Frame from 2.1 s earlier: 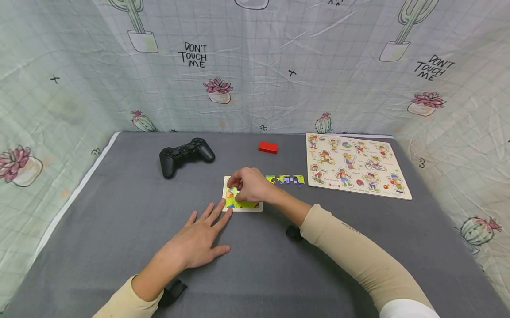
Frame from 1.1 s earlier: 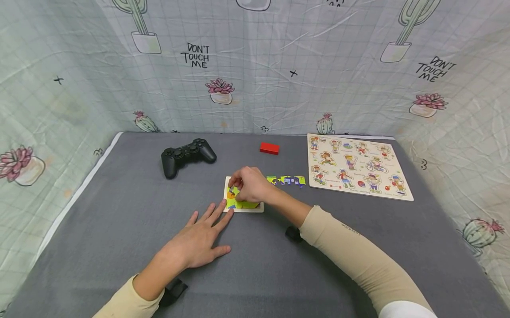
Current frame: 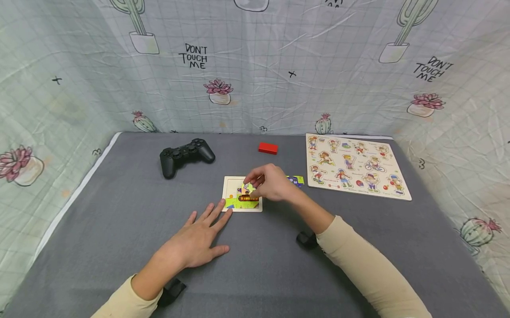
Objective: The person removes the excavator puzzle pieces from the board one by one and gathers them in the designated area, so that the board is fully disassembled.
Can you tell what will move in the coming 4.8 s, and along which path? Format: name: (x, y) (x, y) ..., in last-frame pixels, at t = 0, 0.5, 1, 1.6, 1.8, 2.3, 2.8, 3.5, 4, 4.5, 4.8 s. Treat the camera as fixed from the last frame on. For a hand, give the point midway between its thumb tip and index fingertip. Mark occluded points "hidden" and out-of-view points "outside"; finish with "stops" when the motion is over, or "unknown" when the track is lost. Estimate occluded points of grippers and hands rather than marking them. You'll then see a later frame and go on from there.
green and orange jigsaw piece: (247, 189) (255, 190) (261, 188) (266, 187) (268, 188) (271, 192) (271, 194) (271, 195) (269, 196) (269, 199) hidden
right hand: (245, 192) (252, 193) (259, 190) (264, 189) (266, 190) (270, 194) (270, 196) (270, 198) (266, 196) (253, 190) (243, 191)

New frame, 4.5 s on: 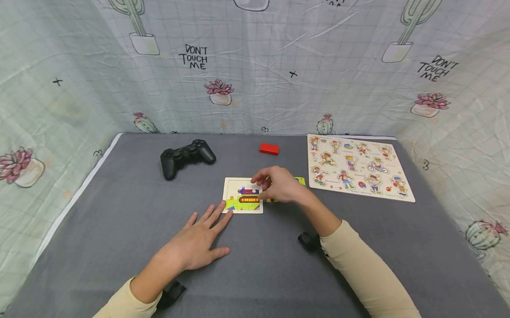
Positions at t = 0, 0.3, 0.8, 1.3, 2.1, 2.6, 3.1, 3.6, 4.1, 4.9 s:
purple and red center jigsaw piece: (244, 194) (244, 194) (243, 193) (243, 193) (243, 192) (243, 192) (242, 192) (243, 190) (247, 189) (260, 187)
right hand: (253, 191) (243, 192) (238, 196) (238, 197) (238, 198) (237, 197) (237, 197) (238, 195) (244, 190) (255, 188)

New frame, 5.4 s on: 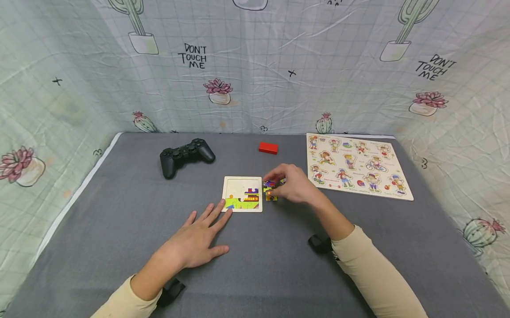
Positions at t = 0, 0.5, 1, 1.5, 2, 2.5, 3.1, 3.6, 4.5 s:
purple and red center jigsaw piece: (269, 187) (277, 188) (282, 190) (286, 193) (287, 194) (287, 194) (286, 193) hidden hidden
right hand: (265, 188) (275, 189) (279, 191) (283, 195) (284, 196) (283, 196) (281, 194) (266, 196) (250, 197)

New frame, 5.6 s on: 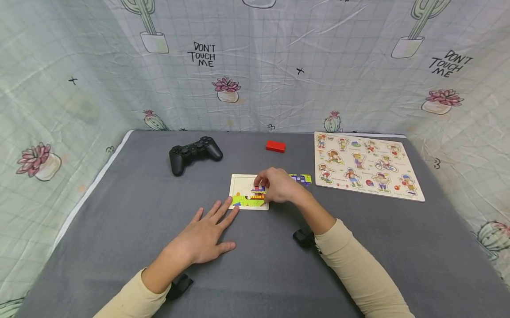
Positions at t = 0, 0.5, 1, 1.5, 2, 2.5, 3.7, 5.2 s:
purple and red striped edge jigsaw piece: (258, 193) (258, 193) (259, 192) (258, 192) (258, 191) (257, 191) (297, 187) (308, 191)
right hand: (256, 195) (257, 195) (257, 194) (258, 191) (257, 194) (257, 191) (298, 188) (308, 194)

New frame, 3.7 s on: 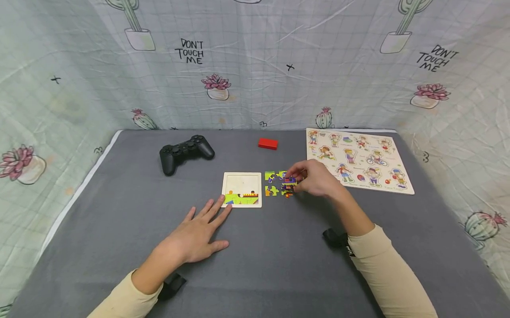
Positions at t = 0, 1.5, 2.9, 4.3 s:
purple and red striped edge jigsaw piece: (289, 184) (301, 188) stops
right hand: (290, 185) (300, 191) (302, 191) (238, 195)

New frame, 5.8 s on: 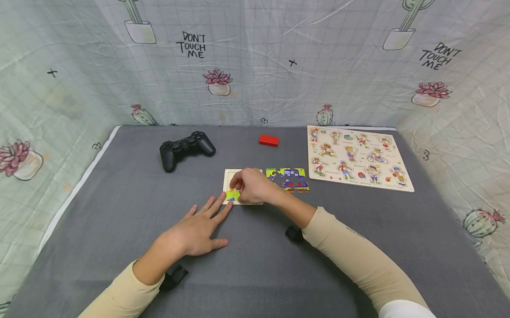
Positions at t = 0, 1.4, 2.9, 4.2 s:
green and blue corner jigsaw piece: (233, 195) (232, 195) (253, 195) (273, 204)
right hand: (234, 195) (231, 196) (253, 196) (273, 205)

